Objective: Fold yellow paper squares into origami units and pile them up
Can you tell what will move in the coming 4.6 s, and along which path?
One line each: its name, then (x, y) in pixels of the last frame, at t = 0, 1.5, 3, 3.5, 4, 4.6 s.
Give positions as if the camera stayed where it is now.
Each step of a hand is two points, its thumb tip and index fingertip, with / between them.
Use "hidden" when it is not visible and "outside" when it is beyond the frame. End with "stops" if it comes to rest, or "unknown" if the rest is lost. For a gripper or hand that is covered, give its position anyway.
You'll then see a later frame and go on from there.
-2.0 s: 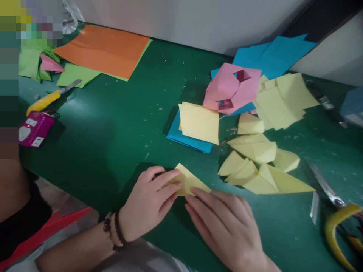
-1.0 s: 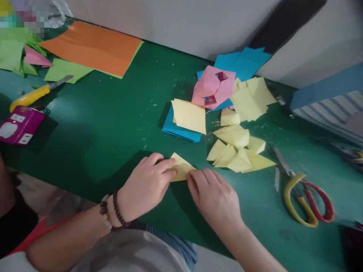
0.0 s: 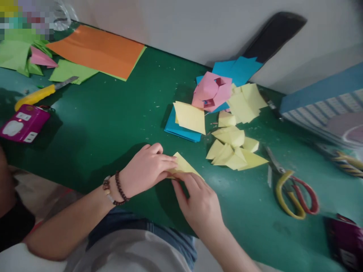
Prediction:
pale yellow origami paper square: (181, 166) (182, 167) (182, 184) (179, 184) (179, 185) (181, 182)
left hand: (171, 169)/(179, 164) (166, 176)/(182, 172) (175, 181)/(184, 178) (173, 179)/(179, 179) (169, 178)/(180, 179) (177, 195)/(186, 163)
right hand: (179, 179)/(177, 180) (187, 202)/(196, 180) (192, 188)/(194, 184) (170, 191)/(180, 179) (162, 198)/(180, 174) (189, 188)/(195, 192)

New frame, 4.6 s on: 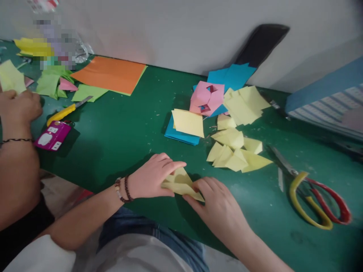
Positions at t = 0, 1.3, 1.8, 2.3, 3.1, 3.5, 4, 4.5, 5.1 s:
pale yellow origami paper square: (181, 184) (182, 172) (183, 171) (183, 171) (183, 170) (183, 171) (184, 172) stops
left hand: (177, 196)/(185, 165) (175, 176)/(179, 173) (174, 171)/(174, 174) (176, 171)/(176, 174) (180, 170)/(181, 169) (181, 173)/(178, 170) (185, 170)/(178, 170) (179, 176)/(183, 168) (179, 177)/(182, 170)
right hand: (188, 189)/(196, 194) (192, 171)/(187, 171) (191, 169)/(185, 166) (192, 168)/(185, 166) (193, 167)/(185, 166) (191, 169)/(186, 166) (192, 170)/(186, 166) (198, 175)/(193, 170) (207, 187)/(202, 182)

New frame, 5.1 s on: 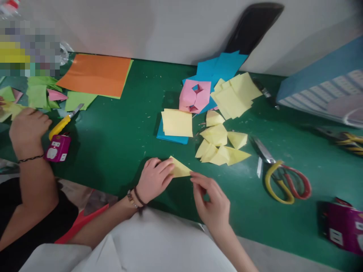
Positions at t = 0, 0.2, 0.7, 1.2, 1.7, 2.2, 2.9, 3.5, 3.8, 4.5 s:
right hand: (193, 182)/(189, 179) (182, 191)/(180, 188) (179, 193)/(177, 188) (200, 187)/(202, 185) (192, 174)/(192, 168) (191, 170)/(189, 164) (189, 170)/(186, 167) (189, 167)/(186, 163) stops

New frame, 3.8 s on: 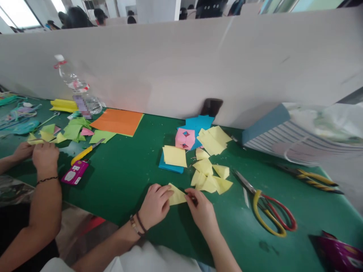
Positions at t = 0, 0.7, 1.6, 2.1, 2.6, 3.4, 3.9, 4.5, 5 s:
left hand: (167, 200)/(175, 193) (168, 200)/(176, 195) (168, 200)/(176, 194) (169, 200)/(176, 195) (170, 200)/(175, 195) (164, 194)/(174, 196) (165, 194)/(174, 195) (168, 204)/(173, 198) (160, 199)/(162, 210)
right hand: (188, 194)/(185, 192) (188, 196)/(183, 191) (189, 195)/(184, 191) (190, 210)/(184, 204) (192, 215)/(188, 209) (172, 203)/(172, 209) (159, 205)/(159, 211) (180, 203)/(182, 193) (185, 212)/(179, 210)

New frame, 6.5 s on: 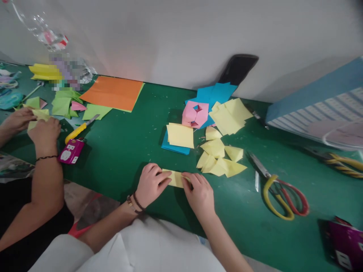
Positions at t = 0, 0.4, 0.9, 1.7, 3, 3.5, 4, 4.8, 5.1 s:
left hand: (170, 178)/(171, 174) (170, 178)/(172, 173) (169, 178)/(173, 177) (170, 180)/(170, 178) (170, 181)/(172, 179) (170, 182)/(172, 179) (168, 182)/(171, 180) (159, 178)/(167, 180) (159, 179)/(166, 181)
right hand: (185, 177)/(183, 176) (185, 177)/(182, 175) (185, 177)/(182, 175) (185, 176)/(182, 174) (190, 191)/(187, 183) (178, 205)/(176, 194) (195, 202)/(195, 195) (165, 182)/(166, 187) (160, 183)/(166, 187)

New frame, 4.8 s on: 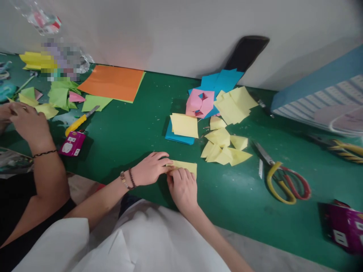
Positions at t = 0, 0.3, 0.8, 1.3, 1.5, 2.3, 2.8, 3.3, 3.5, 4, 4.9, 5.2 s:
pale yellow origami paper square: (181, 167) (181, 166) (182, 169) (184, 177) (183, 174) (180, 173) (179, 169) stops
left hand: (163, 168)/(171, 170) (164, 169)/(171, 171) (169, 170)/(178, 167) (171, 168)/(176, 173) (168, 167)/(171, 178) (171, 180)/(172, 180) (172, 170)/(175, 166) stops
right hand: (170, 172)/(171, 177) (165, 173)/(171, 177) (194, 175)/(199, 169) (195, 185)/(193, 184) (195, 185)/(189, 181) (194, 180)/(191, 176) (192, 171)/(188, 170) (191, 168)/(186, 166) (192, 168)/(186, 166) (192, 168)/(186, 165) (191, 167)/(185, 164) (195, 173)/(190, 167)

